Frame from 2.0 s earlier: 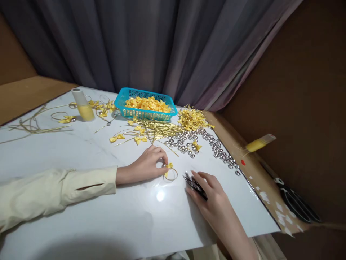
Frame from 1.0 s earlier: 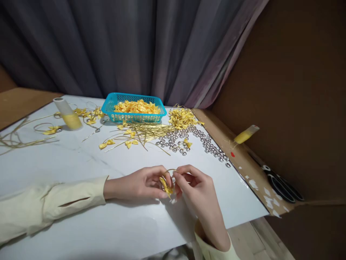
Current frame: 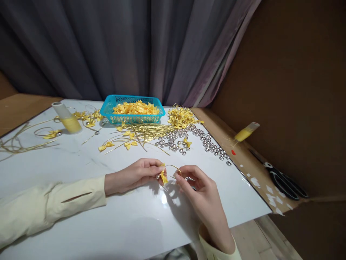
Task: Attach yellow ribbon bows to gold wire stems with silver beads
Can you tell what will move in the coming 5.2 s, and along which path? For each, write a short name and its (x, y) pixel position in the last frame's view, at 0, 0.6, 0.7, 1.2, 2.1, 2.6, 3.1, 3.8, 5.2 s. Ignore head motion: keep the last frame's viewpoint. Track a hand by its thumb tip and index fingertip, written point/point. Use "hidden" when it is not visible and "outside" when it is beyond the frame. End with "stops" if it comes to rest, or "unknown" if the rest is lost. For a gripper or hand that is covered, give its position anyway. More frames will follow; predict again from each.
left hand: (165, 169)/(166, 173) (166, 168)/(164, 175) (166, 168)/(164, 176) (167, 171)/(165, 178) (165, 166)/(161, 176) (164, 162)/(162, 167) (165, 177)/(170, 171) (167, 174)/(167, 173) (165, 179)/(167, 175)
right hand: (178, 175)/(177, 173) (174, 179)/(170, 177) (174, 179)/(171, 176) (173, 177)/(170, 180) (165, 183)/(167, 171) (179, 175)/(172, 178) (177, 172)/(176, 174) (171, 179)/(169, 175) (175, 181)/(170, 178)

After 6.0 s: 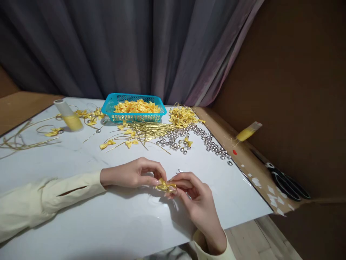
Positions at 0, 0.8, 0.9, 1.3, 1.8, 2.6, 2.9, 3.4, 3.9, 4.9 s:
yellow ribbon bow with gold loop and silver bead: (165, 186) (166, 184) (165, 178) (182, 114) hidden hidden hidden hidden hidden hidden
left hand: (161, 184)/(166, 184) (161, 180)/(163, 180) (161, 175)/(163, 175) (182, 115)/(184, 113) (189, 152)/(188, 155) (164, 209)/(182, 204) (166, 213)/(184, 206) (164, 210)/(182, 206) (159, 206)/(176, 183) (160, 196)/(173, 183)
right hand: (171, 186)/(172, 183) (170, 187)/(170, 179) (173, 183)/(173, 173) (196, 174)/(195, 165) (199, 177)/(199, 168) (175, 198)/(167, 194) (178, 196)/(172, 196) (180, 197)/(172, 193) (174, 181)/(170, 182) (198, 146)/(191, 143)

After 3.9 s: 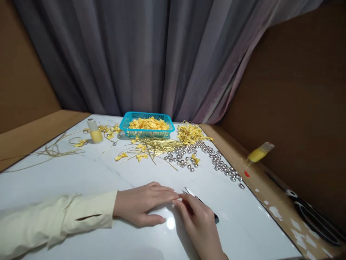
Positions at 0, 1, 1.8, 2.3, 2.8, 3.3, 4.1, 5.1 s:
needle with thin yellow thread: hidden hidden hidden (198, 151) (199, 144) (164, 171) (163, 183) (166, 184)
left hand: (164, 225)/(182, 202) (166, 214)/(179, 201) (166, 213)/(180, 201) (166, 213)/(180, 202) (168, 208)/(180, 202) (164, 169)/(174, 182) (165, 185)/(153, 193) (165, 184)/(155, 193)
right hand: (180, 199)/(176, 200) (205, 165)/(198, 161) (192, 159)/(190, 161) (197, 148)/(197, 154) (200, 143)/(198, 150) (170, 176)/(162, 167) (167, 181)/(160, 182) (170, 186)/(165, 175)

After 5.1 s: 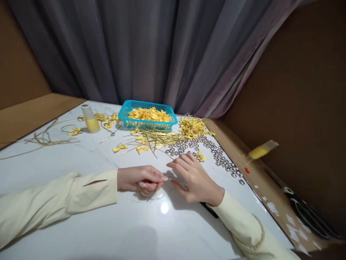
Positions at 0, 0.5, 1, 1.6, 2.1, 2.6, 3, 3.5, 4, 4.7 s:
needle with thin yellow thread: (168, 179) (167, 172) (167, 175) (169, 172) (168, 175) (168, 171) (168, 173) stops
left hand: (167, 179)/(157, 188) (165, 174)/(161, 183) (168, 172)/(162, 181) (167, 167)/(171, 174) (169, 176)/(169, 184) (166, 167)/(169, 174) (167, 172)/(171, 175) (167, 174)/(168, 183) (167, 181)/(168, 186) (167, 173)/(167, 181)
right hand: (172, 181)/(167, 170) (173, 173)/(175, 179) (174, 176)/(177, 184) (171, 174)/(175, 183) (174, 173)/(174, 181) (171, 173)/(172, 180) (174, 176)/(173, 183) (173, 180)/(173, 185) (165, 175)/(176, 187) (165, 179)/(166, 181)

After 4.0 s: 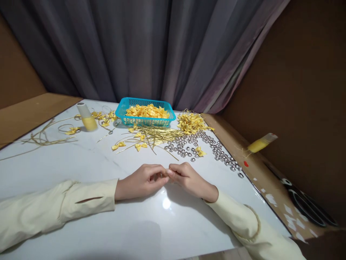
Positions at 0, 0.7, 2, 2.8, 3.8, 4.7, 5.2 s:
left hand: (166, 177)/(168, 182) (166, 169)/(167, 177) (165, 166)/(165, 173) (164, 166)/(164, 174) stops
right hand: (164, 171)/(175, 182) (164, 174)/(166, 176) (170, 170)/(166, 171) (168, 169)/(164, 172) (167, 171)/(162, 171) (166, 170)/(164, 173) (168, 167)/(165, 172)

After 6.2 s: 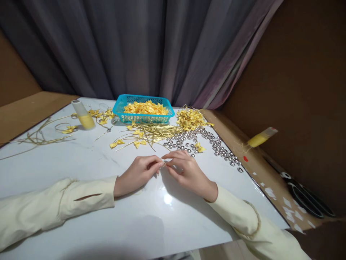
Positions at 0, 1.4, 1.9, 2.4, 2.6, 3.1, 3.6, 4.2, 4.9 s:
left hand: (162, 164)/(163, 171) (161, 172)/(165, 163) (162, 172)/(165, 163) (162, 170)/(164, 169) (161, 169)/(163, 171) (162, 168)/(163, 171) stops

